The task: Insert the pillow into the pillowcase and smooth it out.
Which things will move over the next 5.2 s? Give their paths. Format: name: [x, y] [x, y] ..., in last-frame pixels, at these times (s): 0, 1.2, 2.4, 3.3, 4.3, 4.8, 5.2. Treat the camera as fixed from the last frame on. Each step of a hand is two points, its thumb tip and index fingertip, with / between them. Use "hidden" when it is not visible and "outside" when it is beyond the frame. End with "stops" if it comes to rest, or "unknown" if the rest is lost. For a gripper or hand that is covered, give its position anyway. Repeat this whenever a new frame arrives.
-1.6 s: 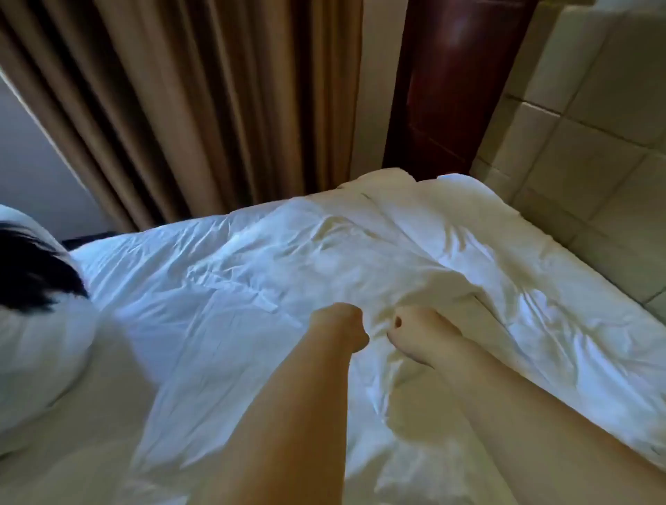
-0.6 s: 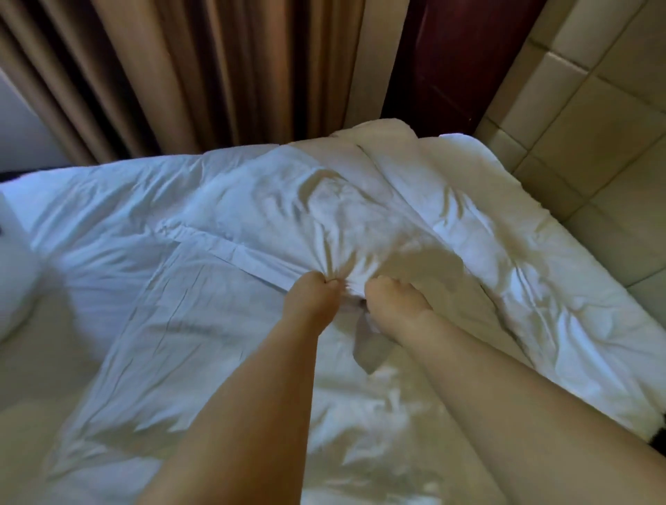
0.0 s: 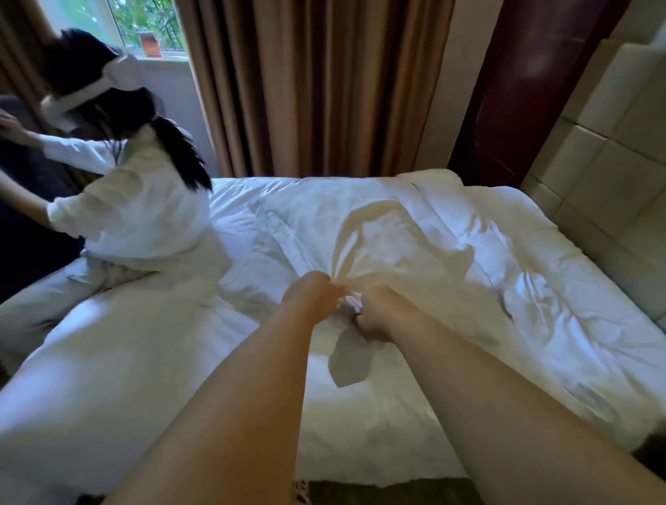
white pillow: [390, 273] [336, 242] [389, 249] outside outside [652, 119] [577, 143]
left hand: [338, 289]/[329, 296] [308, 200]/[309, 199] [385, 207]/[379, 200] outside outside outside [578, 97]/[585, 93]
right hand: [358, 323]/[361, 319] [326, 194]/[326, 192] [398, 203]/[399, 203] outside outside outside [625, 112]/[632, 114]

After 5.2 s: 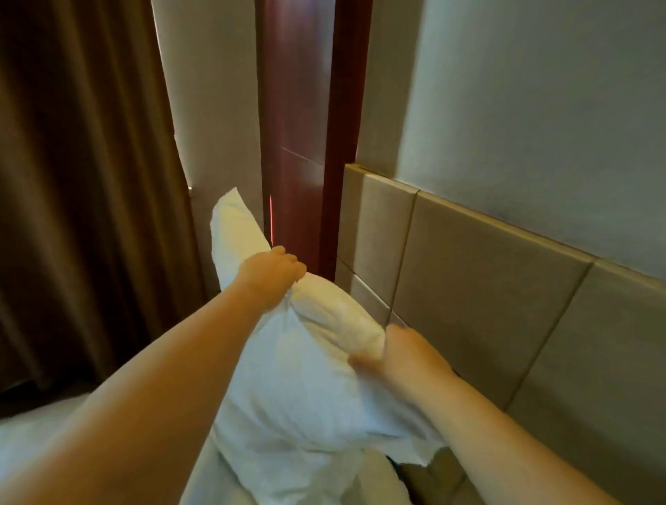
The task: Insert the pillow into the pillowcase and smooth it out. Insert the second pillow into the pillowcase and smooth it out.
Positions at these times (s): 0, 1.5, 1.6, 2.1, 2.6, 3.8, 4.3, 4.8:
white pillow: [307, 385] [388, 384] [387, 409] hidden hidden hidden hidden hidden
left hand: [284, 289]/[299, 275] [364, 346]/[374, 321] [360, 368]/[365, 346] unknown
right hand: [351, 351]/[373, 343] [447, 304]/[444, 309] [441, 335]/[444, 342] unknown

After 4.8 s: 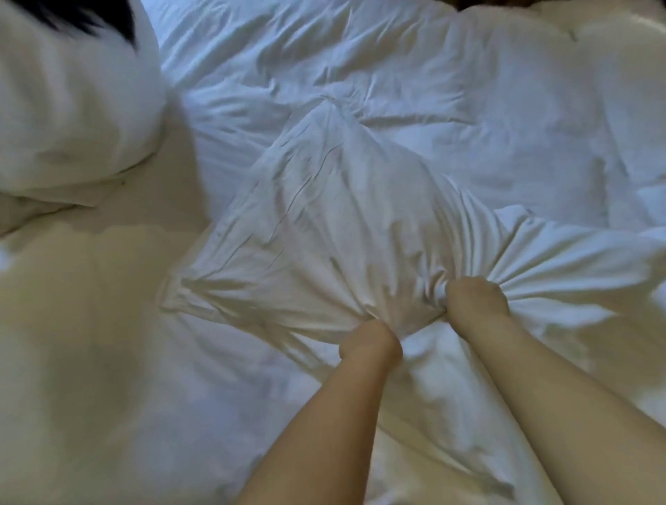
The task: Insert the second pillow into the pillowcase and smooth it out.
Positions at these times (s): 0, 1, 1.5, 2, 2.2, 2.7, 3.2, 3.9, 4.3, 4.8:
white pillow: [401, 297] outside outside [410, 412] [407, 401] [523, 368] [545, 380] [473, 405] [473, 405] [493, 418]
left hand: [383, 348]/[378, 341] outside [500, 439]/[490, 446] [477, 338]/[464, 293] [475, 340]/[462, 320] outside outside outside outside outside/[661, 441]
right hand: [461, 289]/[456, 284] outside [612, 489]/[589, 487] [523, 377]/[531, 361] [526, 391]/[537, 399] outside outside outside outside [664, 502]/outside

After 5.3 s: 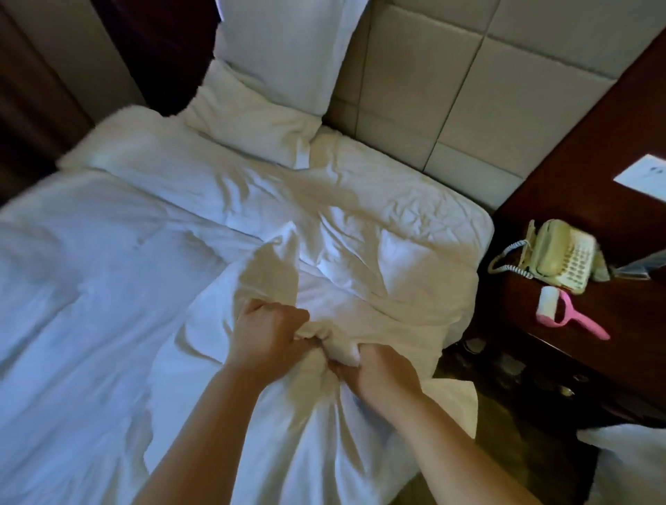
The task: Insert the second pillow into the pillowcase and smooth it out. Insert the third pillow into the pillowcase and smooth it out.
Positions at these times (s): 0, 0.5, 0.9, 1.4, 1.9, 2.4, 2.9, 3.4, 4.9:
white pillow: [273, 73] [273, 73] [273, 73] [273, 73] [273, 73] [273, 73] [273, 73] [273, 73] [292, 82]
white pillow: [312, 401] [376, 155] outside [494, 59] [499, 30] [452, 93] [469, 70] [419, 152] [419, 152]
left hand: [318, 340]/[288, 338] outside outside outside outside [451, 13]/outside outside [407, 94]/[401, 86] [294, 181]/[293, 176]
right hand: [327, 352]/[339, 360] outside outside outside outside outside [534, 8]/outside [436, 50]/[434, 53] [295, 157]/[295, 162]

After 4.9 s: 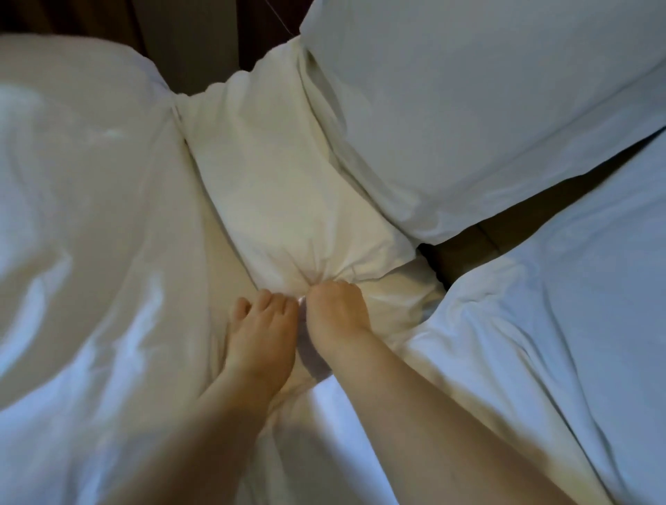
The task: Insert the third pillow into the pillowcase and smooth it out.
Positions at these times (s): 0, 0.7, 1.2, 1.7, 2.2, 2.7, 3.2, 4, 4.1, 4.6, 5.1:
white pillow: [406, 135] [389, 148] stops
white pillow: [567, 354] [537, 365] [531, 381] [608, 434] [608, 434] [541, 496] outside outside outside outside outside
left hand: [278, 341]/[285, 329] [286, 371]/[285, 353] [247, 387]/[240, 406] [264, 478]/[250, 478] outside outside outside outside unknown
right hand: [313, 295]/[311, 298] [290, 388]/[303, 383] [264, 391]/[258, 390] outside outside outside outside unknown

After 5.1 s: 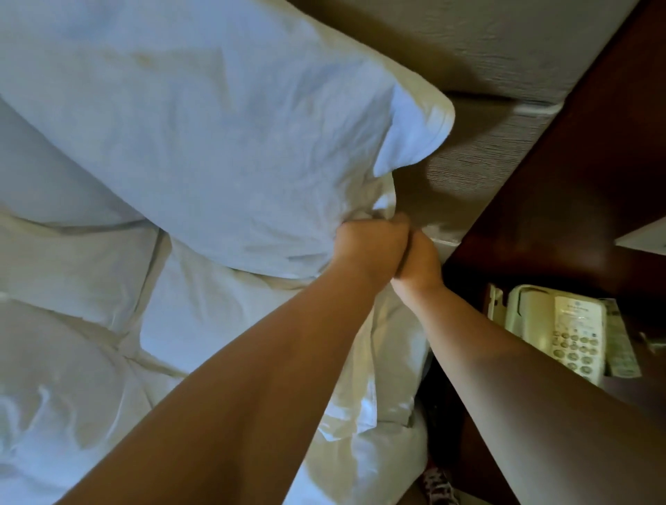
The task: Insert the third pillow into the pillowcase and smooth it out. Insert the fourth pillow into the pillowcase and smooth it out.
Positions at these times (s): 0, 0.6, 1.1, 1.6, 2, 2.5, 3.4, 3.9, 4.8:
white pillow: [245, 219] [187, 215] [168, 200] [102, 177] [13, 125] outside hidden hidden hidden
left hand: [383, 237]/[387, 216] [402, 185]/[405, 138] outside outside outside unknown
right hand: [386, 244]/[385, 238] [414, 164]/[420, 186] outside outside outside unknown

